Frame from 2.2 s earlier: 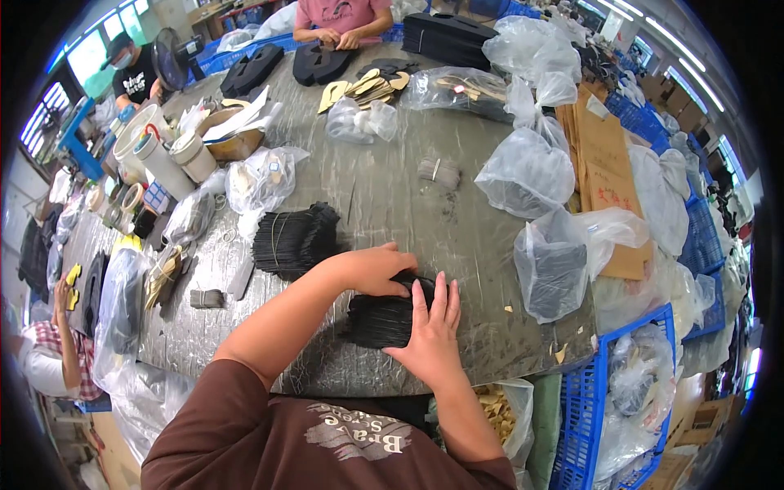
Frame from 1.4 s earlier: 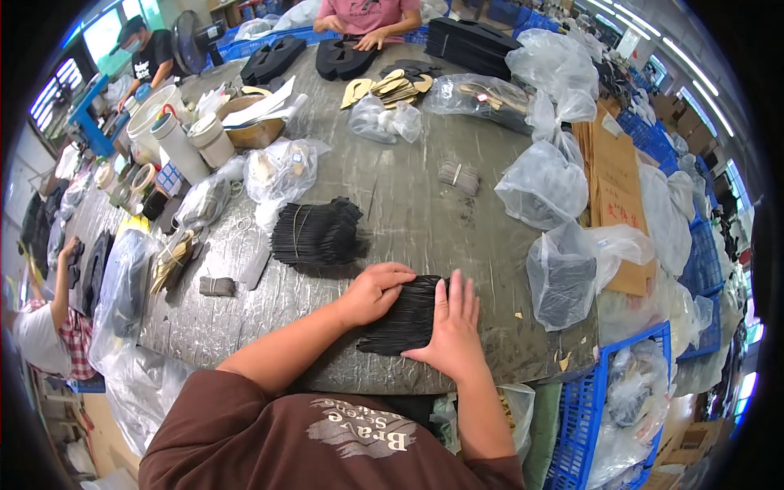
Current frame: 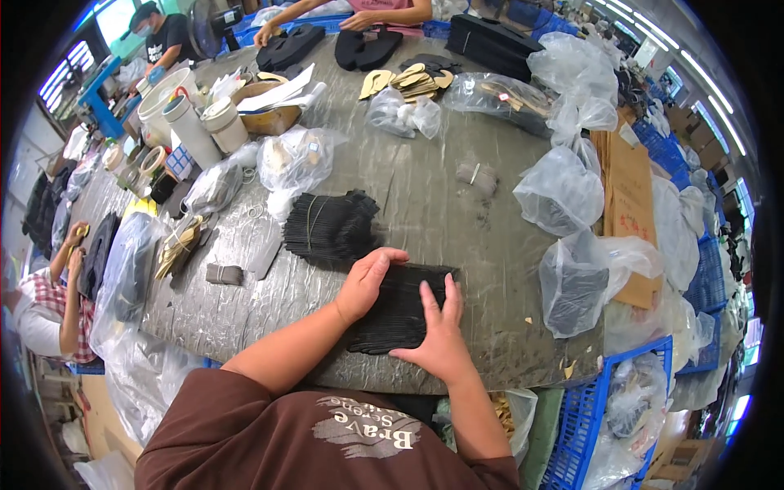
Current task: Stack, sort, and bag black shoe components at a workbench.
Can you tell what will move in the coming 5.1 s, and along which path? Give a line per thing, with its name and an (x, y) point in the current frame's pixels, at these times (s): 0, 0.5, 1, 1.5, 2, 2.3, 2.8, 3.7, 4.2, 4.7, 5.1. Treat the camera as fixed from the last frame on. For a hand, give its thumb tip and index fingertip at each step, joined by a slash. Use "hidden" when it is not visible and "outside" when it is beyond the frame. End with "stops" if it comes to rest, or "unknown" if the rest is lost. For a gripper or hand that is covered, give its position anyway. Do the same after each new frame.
stack of black shoe pieces: (398, 312) (396, 324) (391, 315) (389, 326) (388, 330) (389, 333) (382, 341) (491, 292) (468, 321) (435, 349) (430, 348)
left hand: (387, 256)/(405, 258) (406, 278)/(410, 272) (330, 319)/(340, 283) (375, 286)/(391, 273) (374, 275)/(380, 273) (380, 292)/(396, 290) (386, 295)/(394, 269) (255, 180)/(256, 180) (284, 281)/(291, 276) (399, 317)/(402, 316) (392, 310)/(395, 308)
right hand: (393, 356)/(423, 283) (401, 355)/(418, 287) (397, 356)/(414, 290) (396, 364)/(402, 309) (396, 374)/(397, 320) (393, 371)/(399, 316) (394, 363)/(395, 293) (514, 307)/(498, 259) (506, 350)/(468, 283) (474, 373)/(422, 311) (483, 365)/(414, 307)

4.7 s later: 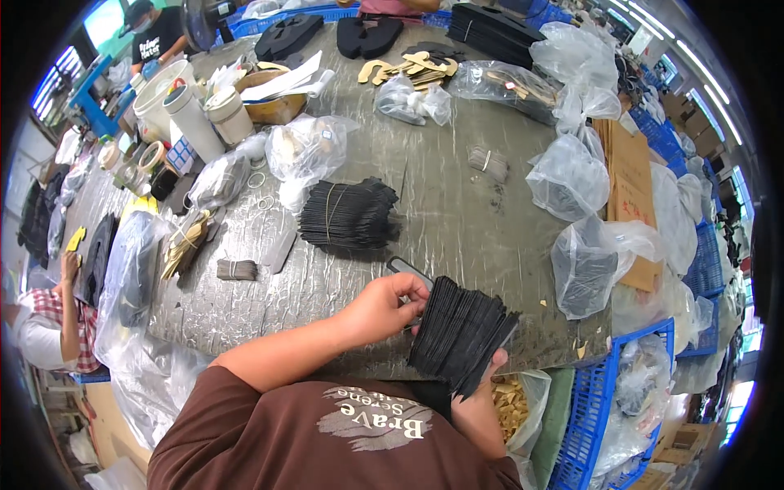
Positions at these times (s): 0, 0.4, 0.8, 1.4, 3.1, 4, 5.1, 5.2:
stack of black shoe pieces: (462, 334) (457, 333) (440, 322) (414, 331) (496, 307) (514, 293) (498, 291) (496, 292)
black and grey shoe piece: (407, 269) (407, 269) (407, 269) (407, 269) (429, 275) (453, 313) (483, 281) (486, 280)
black and grey shoe piece: (421, 315) (421, 315) (421, 315) (421, 315) (421, 315) (456, 322) (497, 284) (500, 284)
rubber band: hidden (409, 310) (388, 266) (388, 328) (492, 311) (510, 285) (504, 279) (504, 281)
left hand: (422, 304)/(426, 303) (414, 298)/(417, 296) (377, 262)/(397, 263) (392, 259)/(393, 263) (402, 274)/(407, 258) (422, 320)/(425, 296) (461, 280)/(475, 275) (465, 280)/(479, 275)
right hand: (503, 356)/(446, 298) (510, 348)/(438, 294) (439, 362)/(441, 282) (445, 376)/(407, 308) (497, 316)/(498, 273) (463, 332)/(477, 319) (488, 305)/(495, 303) (488, 306)/(495, 303)

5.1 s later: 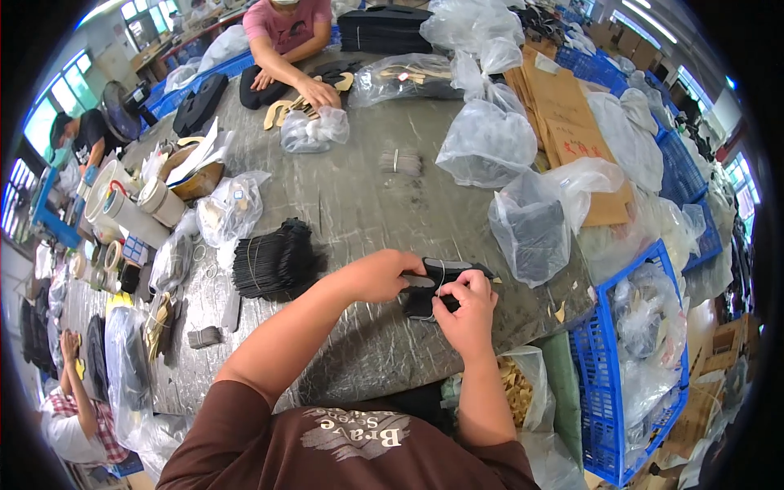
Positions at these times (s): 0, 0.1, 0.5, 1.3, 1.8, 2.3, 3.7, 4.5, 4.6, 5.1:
stack of black shoe pieces: (439, 285) (436, 287) (430, 288) (407, 289) (412, 297) (412, 297) (412, 297) (434, 288) (465, 293) (400, 329)
rubber band: (441, 272) (441, 274) (430, 279) (395, 288) (396, 296) (396, 296) (396, 296) (431, 272) (460, 281) hidden
clear plastic bag: hidden hidden hidden hidden hidden (519, 222) (370, 212) (355, 189) (359, 195) (362, 212)
left hand: (402, 286)/(417, 275) (405, 284)/(420, 274) (403, 300)/(415, 287) (374, 253)/(373, 253) (346, 302)/(345, 292) (460, 252)/(454, 201) (312, 162)/(294, 165) (340, 208)/(347, 191) (359, 222)/(365, 204) (422, 277)/(419, 264)
right hand: (438, 302)/(443, 297) (437, 302)/(443, 297) (431, 308)/(436, 300) (407, 289)/(439, 257) (572, 223)/(574, 223) (543, 235)/(540, 216) (433, 206)/(435, 194) (435, 313)/(444, 236) (459, 310)/(476, 235) (426, 285)/(400, 283)

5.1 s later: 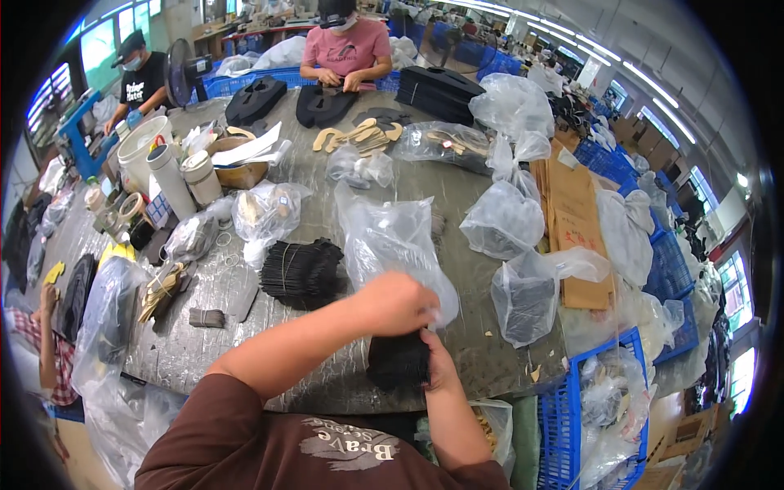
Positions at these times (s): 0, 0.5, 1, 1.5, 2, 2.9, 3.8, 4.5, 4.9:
stack of black shoe pieces: (398, 359) (423, 296) (417, 244) (406, 255) stops
banded bundle of black shoe pieces: (300, 272) (300, 272) (300, 272) (317, 271) (433, 365) (448, 330) (416, 268) (438, 301) hidden
banded bundle of black shoe pieces: hidden hidden hidden hidden (304, 271) (304, 271) (304, 271) (305, 273) (462, 356)
clear plastic bag: (394, 251) (414, 267) (423, 263) (428, 278) (422, 260) (415, 272) (416, 281) (420, 296) (415, 278)
left hand: (430, 316)/(429, 306) (432, 357)/(454, 340) (421, 399)/(438, 388) (315, 309)/(327, 244) (405, 406)/(413, 321) (415, 354)/(425, 334) (406, 395)/(434, 362) (291, 283)/(303, 263) (424, 383)/(462, 325)
right hand: (425, 327)/(400, 322) (453, 299)/(434, 281) (457, 245)/(438, 230) (434, 298)/(433, 285) (397, 421)/(428, 340) (474, 321)/(448, 302) (427, 292)/(457, 269) (494, 336)/(510, 330) (464, 298)/(463, 294)

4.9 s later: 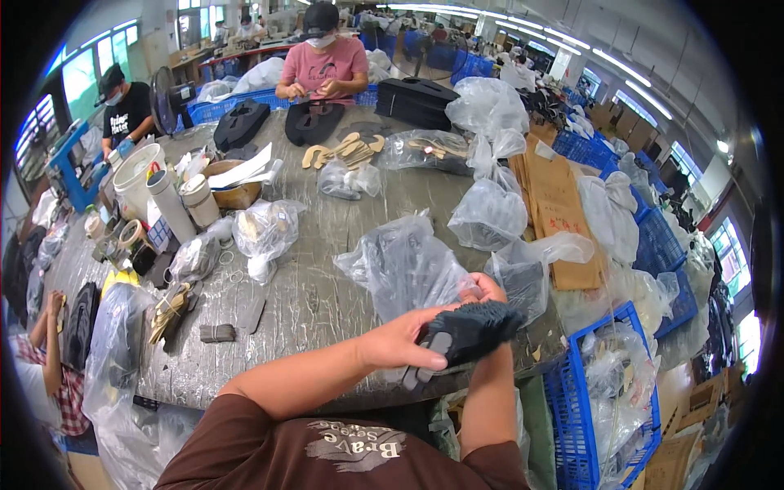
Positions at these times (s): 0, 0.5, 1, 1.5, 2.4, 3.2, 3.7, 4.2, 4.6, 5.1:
banded bundle of black shoe pieces: (463, 337) (408, 267) hidden hidden hidden hidden hidden hidden hidden hidden
clear plastic bag: (410, 276) (414, 264) (412, 227) (417, 142) (425, 198) stops
translucent plastic bag: (524, 274) (524, 274) (524, 274) (524, 274) (457, 301) (379, 268) (341, 204) (407, 240) (443, 302) (544, 286)
pile of black shoe piece bundles: (524, 292) (524, 292) (524, 292) (524, 292) (420, 334) (379, 277) (321, 284) stops
left hand: (432, 364)/(460, 311) (415, 270)/(405, 238) (394, 162)/(405, 143) (426, 78)/(441, 69) (440, 288)/(436, 272) (314, 259)/(323, 252) (337, 82)/(355, 71) (348, 249)/(343, 203) (382, 337)/(386, 320) (407, 293)/(405, 288)
right hand: (459, 288)/(457, 285) (467, 264)/(468, 247) (458, 139)/(455, 136) (532, 236)/(541, 216) (403, 359)/(402, 340) (416, 253)/(422, 263) (424, 81)/(416, 98) (447, 207)/(453, 191) (459, 313)/(467, 300) (535, 284)/(541, 293)

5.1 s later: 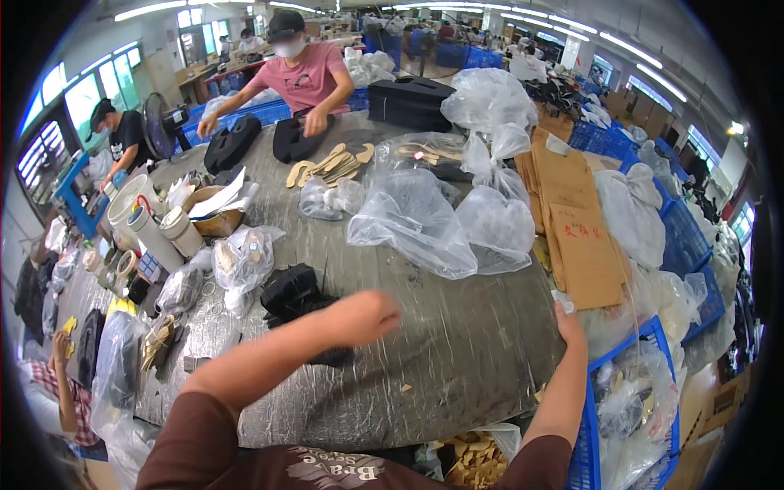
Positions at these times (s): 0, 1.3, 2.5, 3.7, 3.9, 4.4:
banded bundle of grey strips: hidden (213, 326) (213, 323) (230, 322) (225, 321) (223, 321)
flat grey strip: (227, 347) (227, 347) (245, 370) (227, 318) stops
left hand: (392, 324)/(391, 318) (213, 343)/(207, 317) (252, 376)/(245, 353) (230, 329)/(229, 332) (227, 328)/(226, 329) (218, 329)/(216, 316)
right hand: (552, 302)/(559, 310) (548, 277)/(553, 272) (276, 368)/(271, 359) (247, 313)/(247, 311) (242, 317)/(243, 314) (238, 319)/(238, 312)

